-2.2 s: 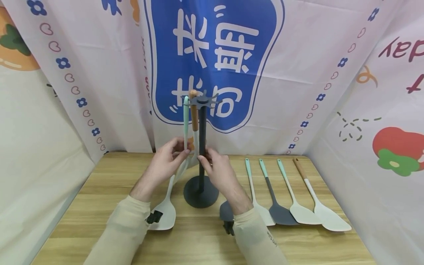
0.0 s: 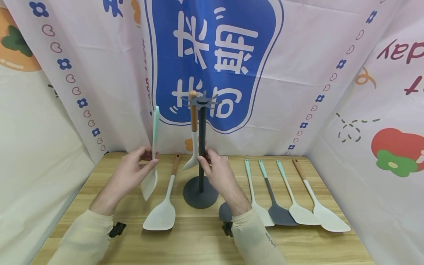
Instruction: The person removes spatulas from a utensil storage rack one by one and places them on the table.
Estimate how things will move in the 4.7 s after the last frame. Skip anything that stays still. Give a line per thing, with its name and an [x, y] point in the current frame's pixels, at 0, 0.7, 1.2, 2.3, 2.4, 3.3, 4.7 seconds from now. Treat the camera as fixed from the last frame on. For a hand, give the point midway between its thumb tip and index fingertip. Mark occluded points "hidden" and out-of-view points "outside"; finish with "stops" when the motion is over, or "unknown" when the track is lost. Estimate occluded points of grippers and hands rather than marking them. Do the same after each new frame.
white spatula with mint-green handle: [154, 153] [148, 162] [142, 171] [142, 181] [142, 182] [144, 186] [144, 190]
left hand: [153, 157] [145, 166] [140, 173] [138, 184] [139, 184] [141, 186] [150, 169]

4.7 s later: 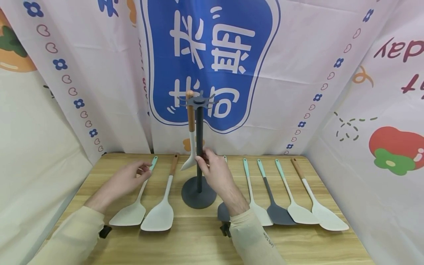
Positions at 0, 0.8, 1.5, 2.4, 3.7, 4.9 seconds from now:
white spatula with wooden handle: [192, 135] [192, 135] [192, 135] [191, 134] [164, 136] [132, 148]
left hand: [148, 169] [171, 152] [184, 138] [187, 132] [161, 132] [130, 144]

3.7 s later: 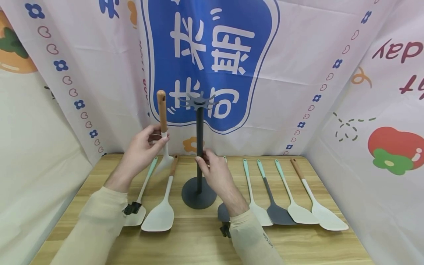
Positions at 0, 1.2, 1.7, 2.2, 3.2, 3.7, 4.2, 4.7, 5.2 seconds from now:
white spatula with wooden handle: [164, 136] [133, 148] [123, 156] [109, 163] [106, 177] [111, 179] [114, 184] [115, 186] [117, 189]
left hand: [162, 133] [130, 144] [119, 150] [103, 156] [103, 166] [109, 168] [113, 171] [116, 175] [117, 177]

